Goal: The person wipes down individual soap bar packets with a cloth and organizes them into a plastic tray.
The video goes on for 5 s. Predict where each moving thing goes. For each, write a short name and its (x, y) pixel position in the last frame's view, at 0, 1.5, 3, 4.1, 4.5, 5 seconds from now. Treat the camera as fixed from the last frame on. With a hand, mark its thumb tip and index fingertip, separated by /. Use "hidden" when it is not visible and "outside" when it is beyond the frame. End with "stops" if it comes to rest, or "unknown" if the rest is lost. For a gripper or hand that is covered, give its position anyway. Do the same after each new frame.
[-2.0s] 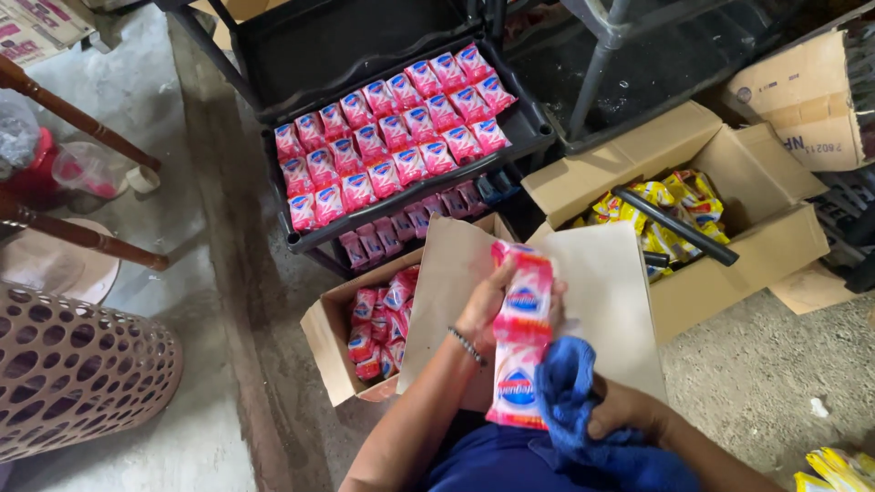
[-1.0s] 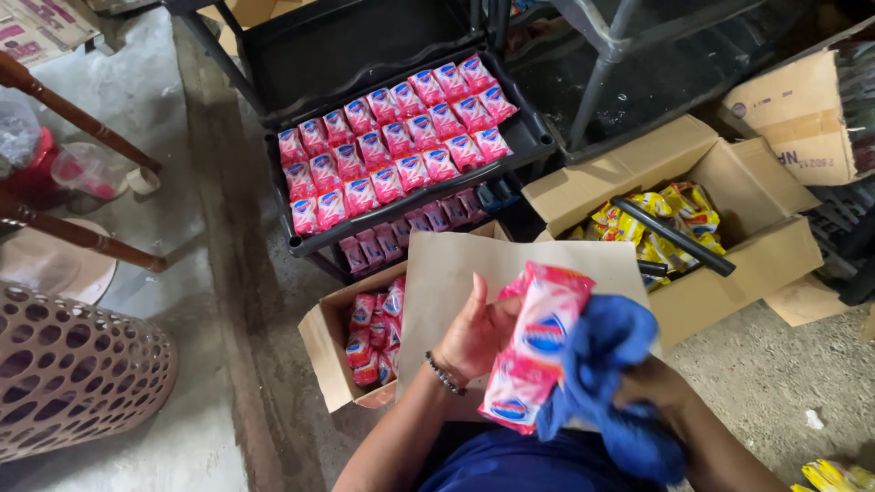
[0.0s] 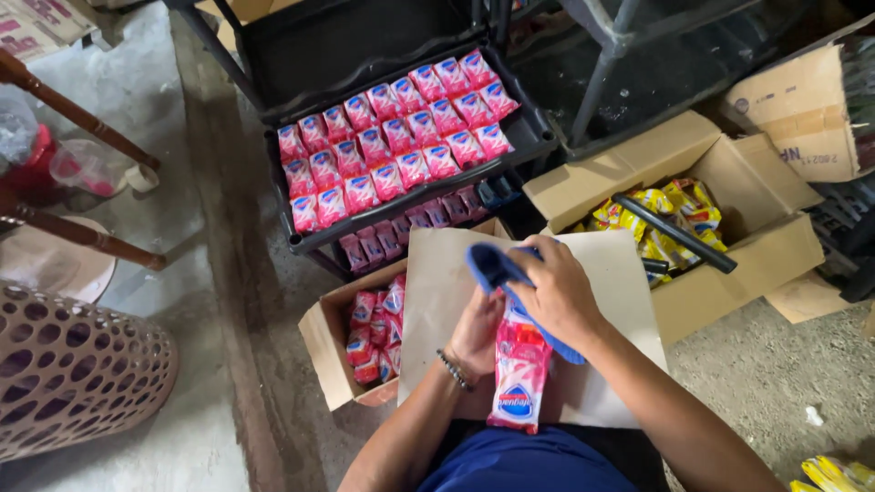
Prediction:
strip of pink soap packets: (521, 358) (524, 348) (511, 342) (511, 314) (509, 275) (514, 305)
blue cloth: (509, 277) (538, 282) (490, 273) (509, 313) (484, 328) (477, 327)
left hand: (490, 276)/(539, 284) (527, 361)/(547, 340) (475, 298)/(519, 299) (483, 316)/(505, 298) (447, 254)/(511, 258) (446, 264)/(513, 268)
right hand: (509, 281)/(510, 254) (538, 280)/(538, 255) (507, 286)/(493, 258) (516, 318)/(506, 291) (502, 342)/(487, 309) (498, 329)/(476, 310)

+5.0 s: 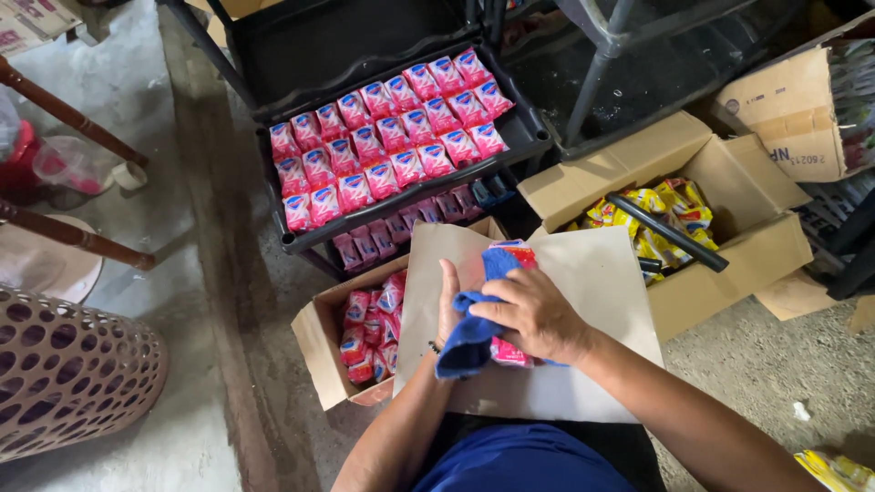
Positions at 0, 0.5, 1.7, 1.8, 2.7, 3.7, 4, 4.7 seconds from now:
strip of pink soap packets: (511, 303) (511, 313) (513, 316) (508, 326) (521, 340) (523, 338) (507, 324) (524, 344)
blue cloth: (474, 328) (495, 242) (554, 408) (546, 418) (572, 432) (576, 397) (570, 408) (545, 322)
left hand: (441, 262)/(510, 266) (471, 274)/(514, 272) (505, 272)/(538, 255) (505, 279)/(534, 264) (539, 244)/(520, 251) (514, 320)/(535, 341) (489, 303)/(532, 305) (496, 314)/(536, 313)
right hand: (495, 329)/(474, 310) (511, 252)/(504, 223) (519, 400)/(506, 358) (519, 407)/(499, 369) (555, 415)/(534, 396) (547, 360)/(536, 342) (553, 376)/(544, 364) (520, 330)/(516, 302)

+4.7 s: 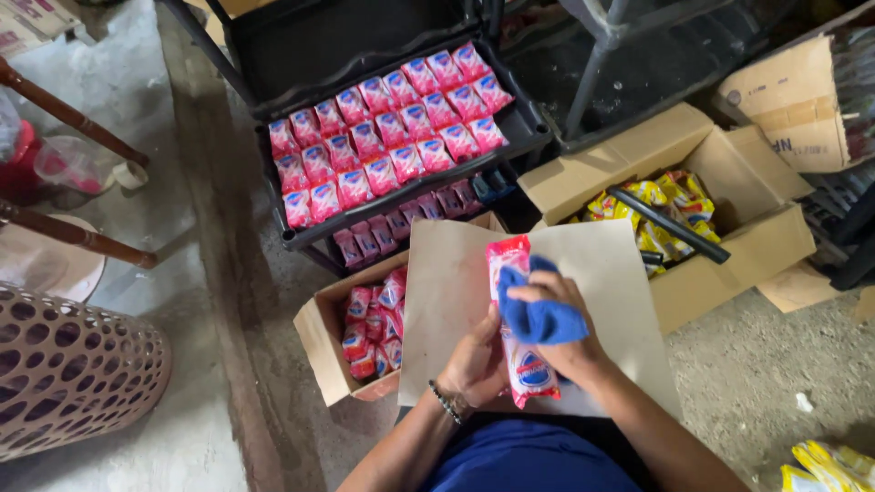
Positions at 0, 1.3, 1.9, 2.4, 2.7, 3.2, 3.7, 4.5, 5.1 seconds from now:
strip of pink soap packets: (521, 335) (511, 288) (512, 324) (505, 317) (506, 320) (514, 283) (511, 309) (511, 283) (519, 330)
blue cloth: (540, 312) (524, 375) (546, 322) (565, 302) (538, 322) (548, 369) (552, 385) (519, 383) (531, 288)
left hand: (493, 305)/(532, 304) (459, 293)/(525, 299) (487, 308)/(523, 307) (508, 354)/(525, 333) (509, 381)/(522, 314) (496, 363)/(522, 308) (488, 316)/(518, 308) (450, 287)/(520, 289) (476, 296)/(528, 292)
right hand: (516, 320)/(512, 292) (507, 382)/(497, 351) (527, 331)/(525, 302) (543, 297)/(542, 273) (517, 324)/(507, 298) (522, 393)/(514, 357) (548, 419)/(531, 396) (507, 402)/(488, 372) (510, 288)/(513, 267)

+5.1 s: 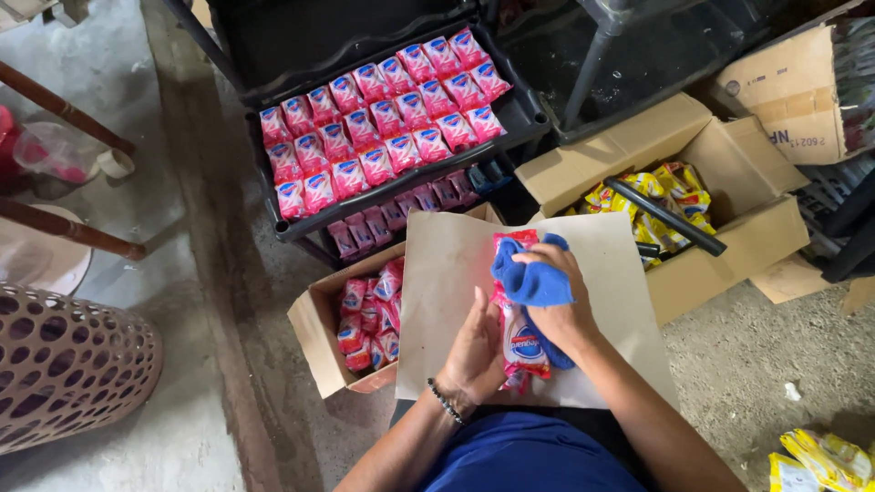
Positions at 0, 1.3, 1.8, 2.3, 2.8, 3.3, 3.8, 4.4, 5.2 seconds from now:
strip of pink soap packets: (521, 323) (511, 312) (513, 300) (513, 311) (517, 279) (517, 279) (516, 277) (510, 319) (520, 330)
blue cloth: (533, 280) (557, 305) (562, 356) (575, 280) (520, 341) (537, 331) (524, 344) (599, 288) (588, 326)
left hand: (477, 288)/(530, 284) (499, 298)/(518, 290) (495, 302)/(520, 294) (515, 339)/(531, 300) (456, 286)/(536, 300) (464, 287)/(538, 296) (455, 282)/(531, 291) (491, 312)/(509, 322) (467, 358)/(509, 316)
right hand: (512, 280)/(515, 258) (533, 297)/(534, 278) (529, 356)/(531, 328) (556, 274)/(554, 249) (508, 359)/(496, 326) (527, 339)/(516, 320) (505, 368)/(501, 323) (578, 290)/(578, 272) (566, 278)/(554, 258)

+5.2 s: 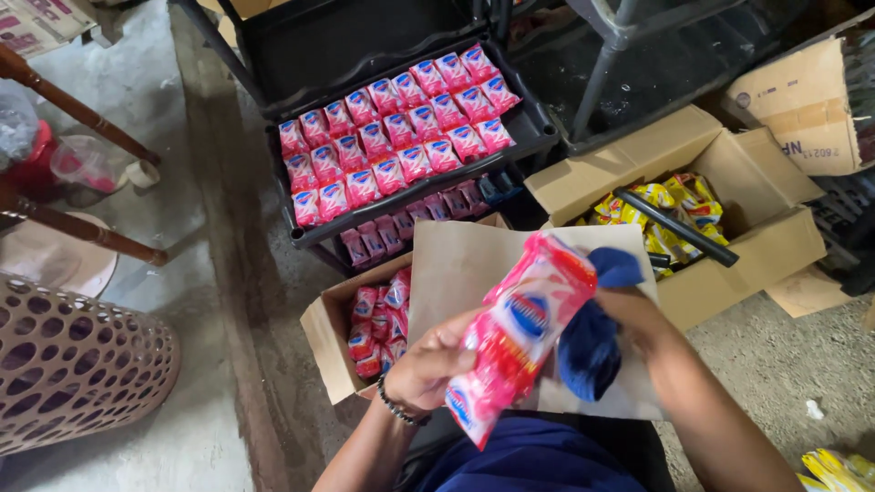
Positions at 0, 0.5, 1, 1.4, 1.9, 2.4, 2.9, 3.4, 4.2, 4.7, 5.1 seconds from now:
strip of pink soap packets: (522, 331) (551, 305) (553, 310) (555, 307) (552, 295) (531, 300) (536, 290) (549, 295) (556, 291) (493, 256) (501, 291)
blue cloth: (593, 332) (643, 306) (642, 322) (634, 308) (633, 304) (619, 256) (609, 260) (629, 250) (637, 279) (547, 358) (644, 327)
left hand: (469, 357)/(512, 318) (506, 368)/(525, 351) (536, 344)/(535, 297) (546, 357)/(559, 317) (538, 303)/(553, 303) (549, 284)/(550, 278) (505, 268)/(527, 278) (539, 265)/(536, 228) (538, 262)/(553, 235) (449, 235)/(511, 232) (467, 221)/(526, 219)
right hand: (571, 285)/(560, 265) (613, 267)/(597, 221) (601, 293)/(582, 239) (599, 262)/(577, 239) (598, 253)/(577, 225) (576, 256)/(585, 227) (603, 226)/(580, 216) (606, 236)/(604, 203) (595, 271)/(614, 219) (528, 358)/(523, 310) (665, 346)/(625, 287)

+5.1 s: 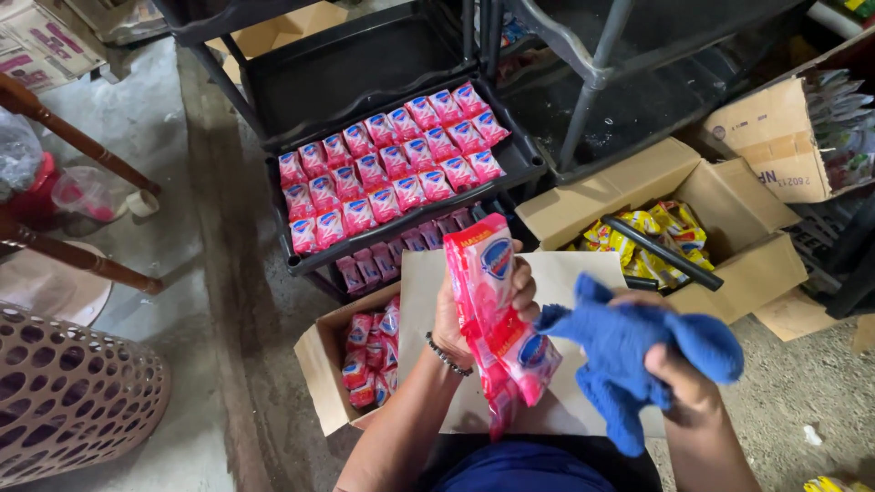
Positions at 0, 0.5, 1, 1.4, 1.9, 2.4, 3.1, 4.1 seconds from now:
strip of pink soap packets: (495, 317) (520, 320) (512, 320) (527, 326) (513, 314) (494, 310) (505, 340) (487, 303)
blue cloth: (632, 351) (590, 350) (573, 335) (589, 322) (574, 327) (567, 363) (490, 293) (521, 360)
left hand: (462, 250)/(517, 248) (493, 237)/(552, 247) (477, 221)/(520, 232) (471, 245)/(538, 256) (495, 270)/(528, 252) (474, 267)/(503, 247) (483, 253)/(518, 257) (464, 253)/(492, 256)
right hand: (651, 369)/(612, 313) (584, 372)/(538, 322) (548, 351)/(507, 343) (556, 324)/(535, 311) (554, 324)/(536, 311) (544, 361)/(537, 352) (498, 318)/(494, 272) (527, 382)/(509, 338)

